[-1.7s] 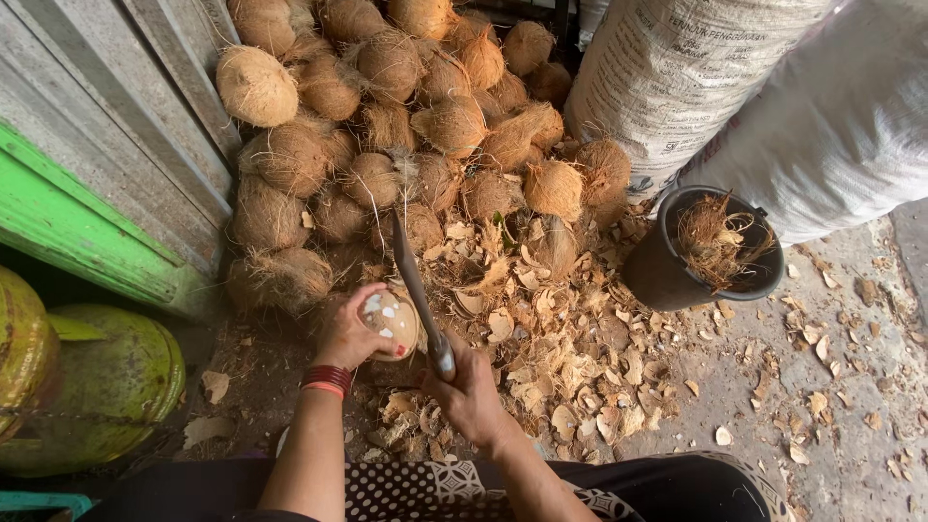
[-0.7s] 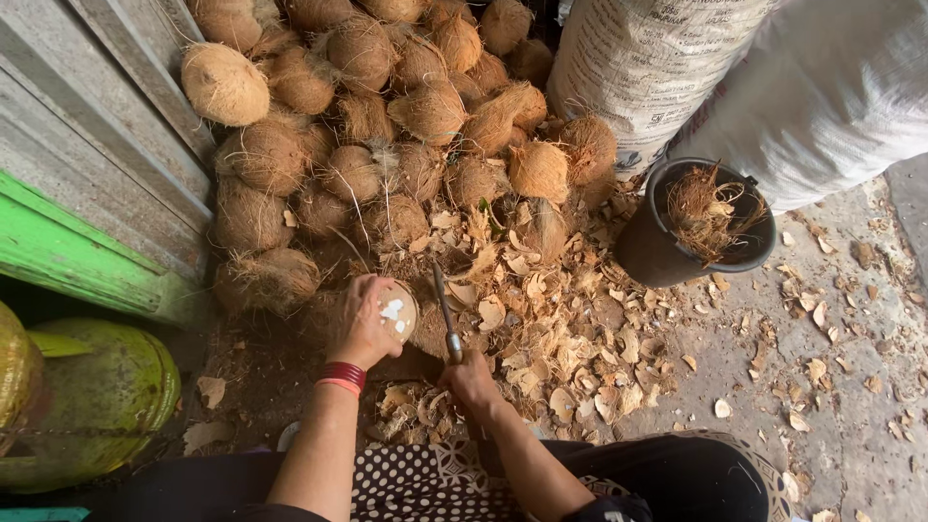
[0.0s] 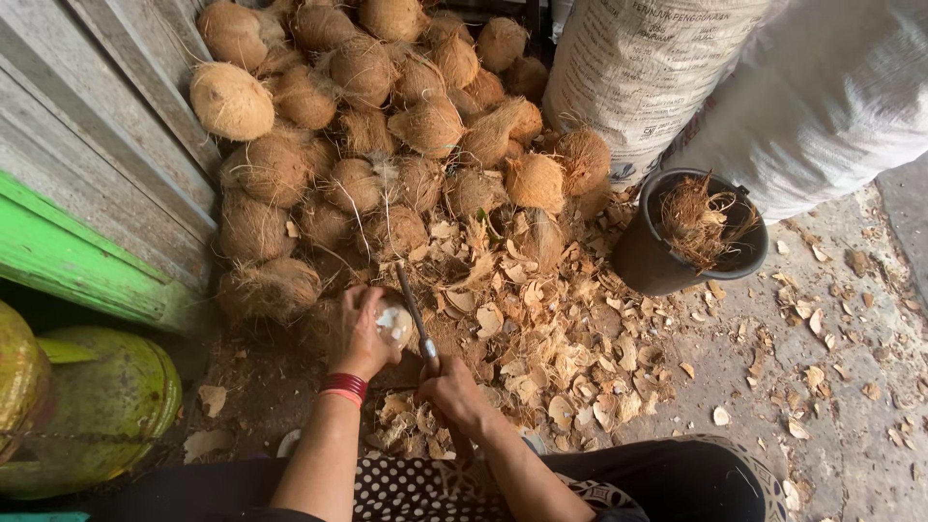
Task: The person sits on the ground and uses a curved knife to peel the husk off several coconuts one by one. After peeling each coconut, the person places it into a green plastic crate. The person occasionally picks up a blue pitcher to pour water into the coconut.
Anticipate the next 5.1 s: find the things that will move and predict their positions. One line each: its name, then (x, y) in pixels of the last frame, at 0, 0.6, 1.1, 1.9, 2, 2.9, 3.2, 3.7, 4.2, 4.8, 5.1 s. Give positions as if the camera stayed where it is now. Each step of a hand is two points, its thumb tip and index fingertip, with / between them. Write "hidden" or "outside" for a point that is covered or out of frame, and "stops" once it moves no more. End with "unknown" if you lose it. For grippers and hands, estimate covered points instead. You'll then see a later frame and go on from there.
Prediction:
partly shelled coconut: (389, 322) (375, 313) (377, 317) (377, 332) (375, 330) (382, 320) (380, 320) (373, 303) (391, 310) (391, 310) (378, 321)
wooden-handled cleaver knife: (423, 334) (432, 336) (421, 343) (420, 342) (414, 331) (456, 341) (413, 329) (438, 335) (423, 318) (437, 322) (444, 346)
left hand: (396, 351)/(383, 288) (386, 340)/(367, 279) (399, 343)/(360, 294) (398, 360)/(366, 300) (402, 355)/(359, 299) (389, 357)/(374, 290) (401, 359)/(369, 284) (399, 311)/(351, 282) (410, 341)/(374, 279) (403, 345)/(388, 278) (388, 352)/(375, 285)
right hand: (426, 384)/(425, 381) (424, 379)/(427, 378) (424, 386)/(423, 383) (424, 392)/(425, 389) (423, 395)/(426, 389) (437, 384)/(441, 382) (429, 388)/(426, 382) (432, 384)/(436, 382) (434, 376)/(432, 369) (431, 371)/(438, 364) (440, 383)/(441, 380)

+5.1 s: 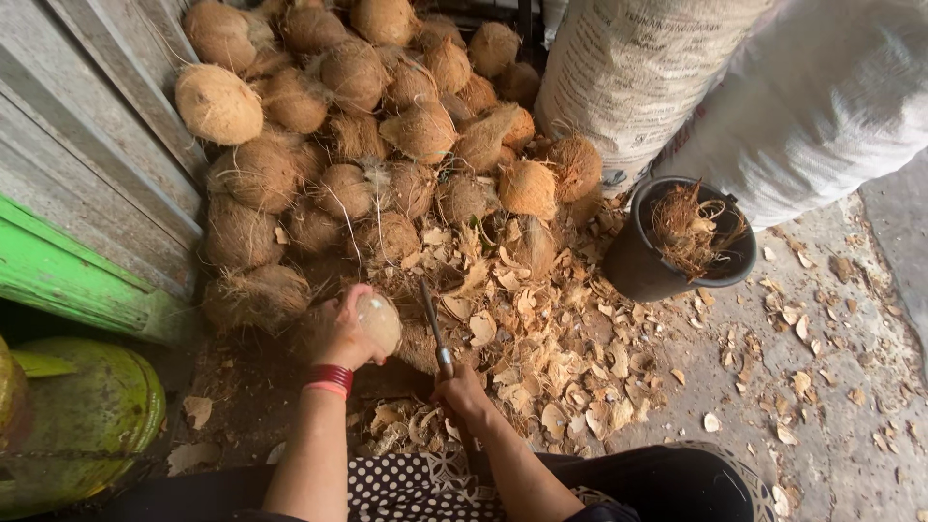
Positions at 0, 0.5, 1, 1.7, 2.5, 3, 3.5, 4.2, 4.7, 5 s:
wooden-handled cleaver knife: (441, 348) (425, 352) (417, 330) (441, 313) (420, 313) (420, 344) (449, 312) (429, 348) (428, 342) (416, 322)
left hand: (385, 354)/(371, 287) (399, 347)/(361, 292) (408, 354)/(380, 291) (379, 345)/(375, 294) (385, 358)/(360, 296) (380, 365)/(352, 313) (391, 359)/(374, 300) (399, 344)/(356, 289) (412, 342)/(379, 284) (405, 340)/(373, 282)
right hand: (437, 385)/(438, 382) (424, 389)/(419, 392) (424, 384)/(422, 378) (429, 375)/(437, 376) (419, 385)/(421, 381) (421, 392)/(423, 385) (427, 376)/(435, 374) (433, 394)/(434, 391) (430, 386)/(422, 387) (428, 384)/(423, 374)

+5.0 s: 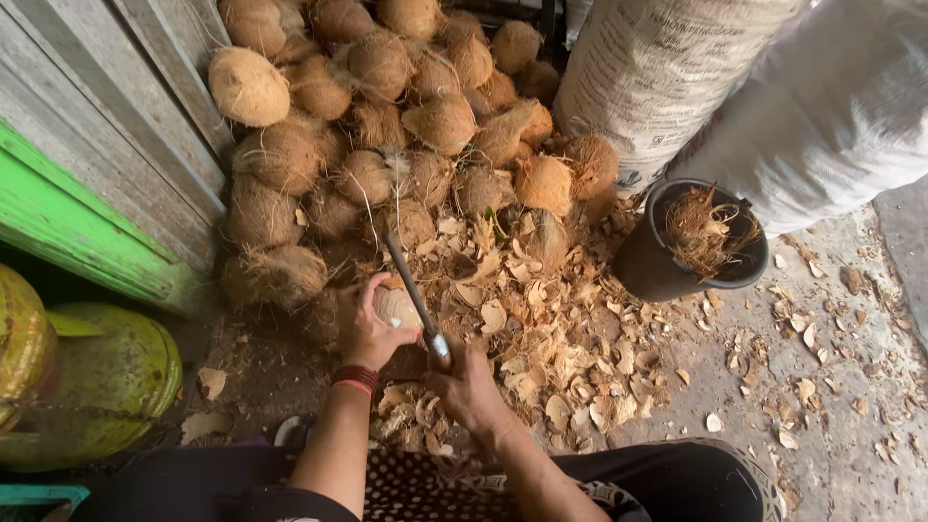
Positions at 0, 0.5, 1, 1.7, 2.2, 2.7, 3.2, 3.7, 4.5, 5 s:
partly shelled coconut: (394, 309) (368, 311) (366, 318) (371, 321) (412, 327) (390, 332) (388, 345) (387, 355) (371, 351) (364, 340)
wooden-handled cleaver knife: (426, 319) (463, 331) (447, 323) (424, 317) stops
left hand: (414, 336)/(385, 279) (378, 309)/(340, 283) (340, 303)/(352, 302) (347, 312)/(352, 305) (400, 326)/(357, 312) (248, 438)/(168, 413) outside outside (376, 385)/(352, 312) (374, 352)/(323, 322)
right hand: (436, 380)/(431, 370) (453, 370)/(453, 369) (460, 364)/(468, 355) (404, 347)/(423, 299) (428, 322)/(442, 284) (409, 329)/(415, 286) (404, 338)/(404, 300) (404, 366)/(412, 311) (411, 345)/(413, 293) (447, 338)/(462, 304)

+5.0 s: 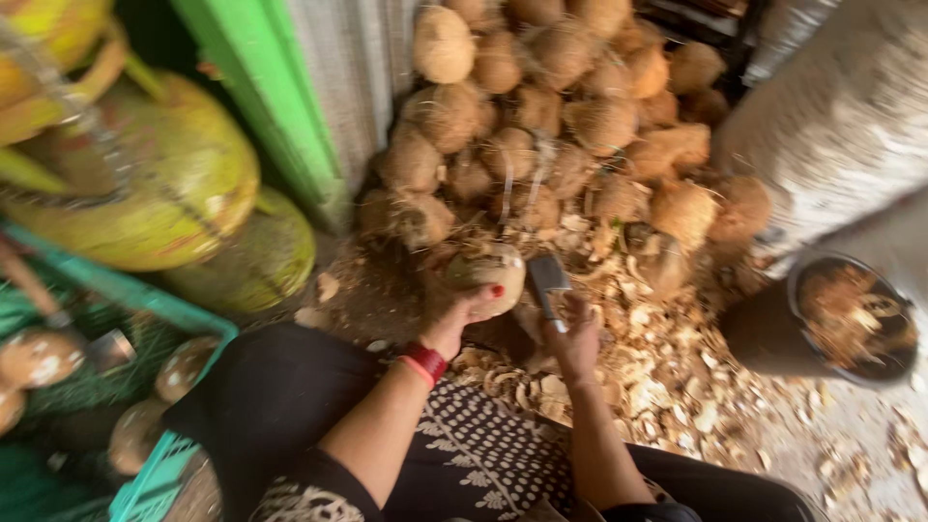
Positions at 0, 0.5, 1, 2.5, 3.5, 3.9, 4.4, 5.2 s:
partly shelled coconut: (483, 280) (497, 289) (527, 300) (478, 282) (311, 202) (317, 214) (346, 207) (367, 202)
wooden-handled cleaver knife: (552, 302) (552, 302) (552, 302) (552, 302) (552, 302) (552, 302) (552, 302) (468, 280)
plastic pitcher with blue strainer: hidden hidden outside outside (491, 230) (400, 269) (393, 265) (393, 265)
left hand: (493, 293)/(451, 251) (514, 316)/(469, 264) (531, 297)/(525, 275) (465, 258)/(474, 257) (247, 193)/(293, 175) (262, 204)/(294, 196) (293, 202)/(334, 187) (403, 229)/(367, 169)
right hand: (543, 314)/(568, 290) (523, 293)/(535, 264) (524, 304)/(546, 282) outside (552, 243)/(537, 258) (424, 265)/(432, 258) (549, 340)/(563, 301) (476, 324)/(483, 331)

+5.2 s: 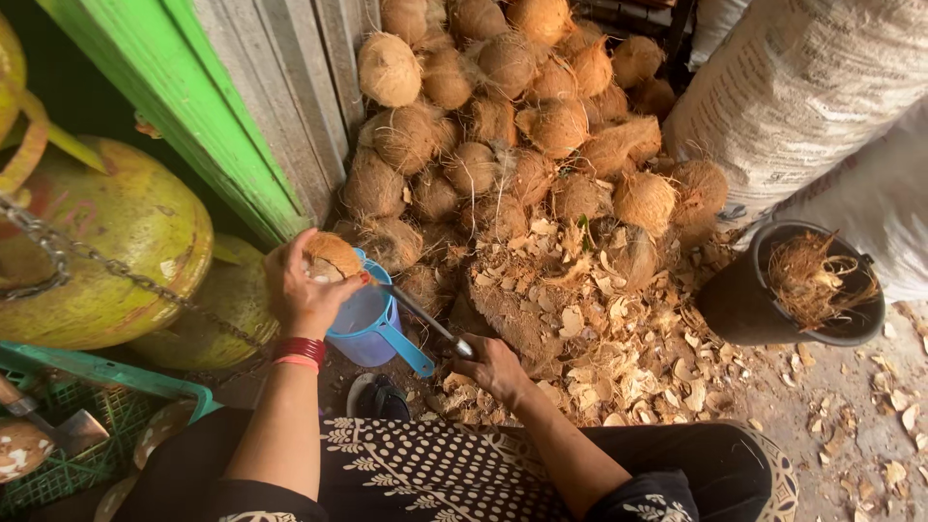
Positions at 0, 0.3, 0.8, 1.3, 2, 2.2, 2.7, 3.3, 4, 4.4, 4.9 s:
partly shelled coconut: (322, 264) (319, 262) (315, 269) (313, 273) (312, 257) (314, 256) (314, 255) (307, 243) (313, 233) (322, 239) (330, 253)
wooden-handled cleaver knife: (432, 323) (431, 324) (410, 330) (405, 331) (393, 330) (389, 328) (392, 326) (393, 322) (402, 319) (406, 321) (407, 330)
left hand: (362, 283)/(316, 232) (362, 264)/(305, 228) (335, 256)/(299, 228) (334, 266)/(300, 234) (349, 261)/(291, 220) (346, 263)/(288, 219) (349, 263)/(293, 219) (347, 251)/(284, 201) (360, 244)/(291, 191) (364, 249)/(300, 198) (369, 261)/(312, 212)
right hand: (453, 359)/(462, 363) (445, 362)/(456, 360) (426, 363)/(440, 359) (427, 363)/(437, 361) (420, 352)/(435, 356) (414, 351)/(430, 357) (417, 348)/(434, 353) (420, 344)/(435, 347) (424, 342)/(437, 346) (429, 346)/(439, 348) (431, 351)/(440, 354)

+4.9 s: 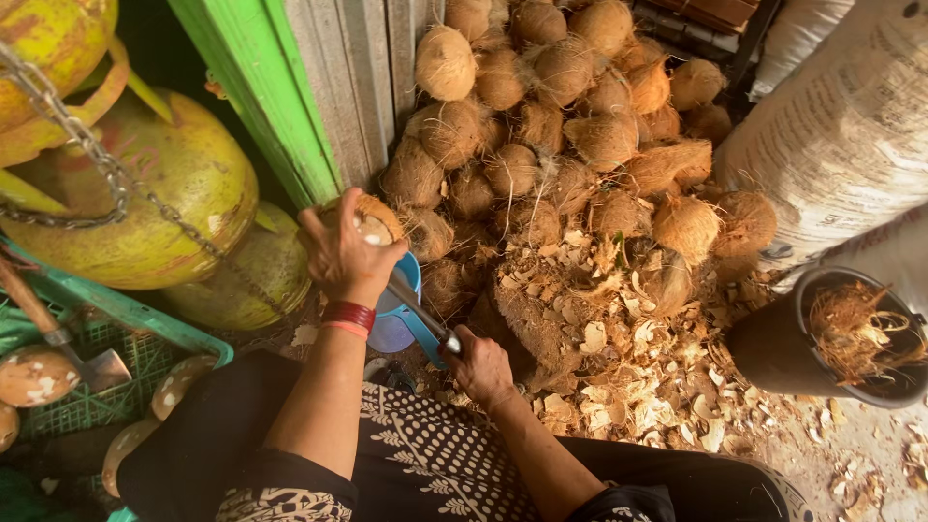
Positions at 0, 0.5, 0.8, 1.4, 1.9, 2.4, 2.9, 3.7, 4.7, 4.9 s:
partly shelled coconut: (364, 232) (462, 272) (501, 301) (515, 303) (518, 305) (515, 307) (513, 305) (523, 299) stops
wooden-handled cleaver knife: (426, 318) (565, 312) (563, 341) (547, 337) (547, 332) (541, 354) (571, 323) (558, 348) (565, 326) (558, 328)
left hand: (400, 245)/(354, 190) (472, 250)/(437, 236) (527, 304)/(489, 263) (527, 334)/(507, 269) (528, 333)/(514, 269) (531, 337)/(516, 270) (502, 335)/(521, 281) (533, 333)/(522, 274) (521, 332)/(509, 272) (530, 334)/(525, 269)
right hand: (446, 344)/(454, 348) (550, 352)/(551, 333) (550, 378)/(550, 370) (546, 369)/(545, 365) (549, 364)/(541, 359) (529, 388)/(529, 386) (556, 369)/(551, 367) (547, 380)/(536, 379) (553, 366)/(553, 365) (555, 363)/(553, 367)

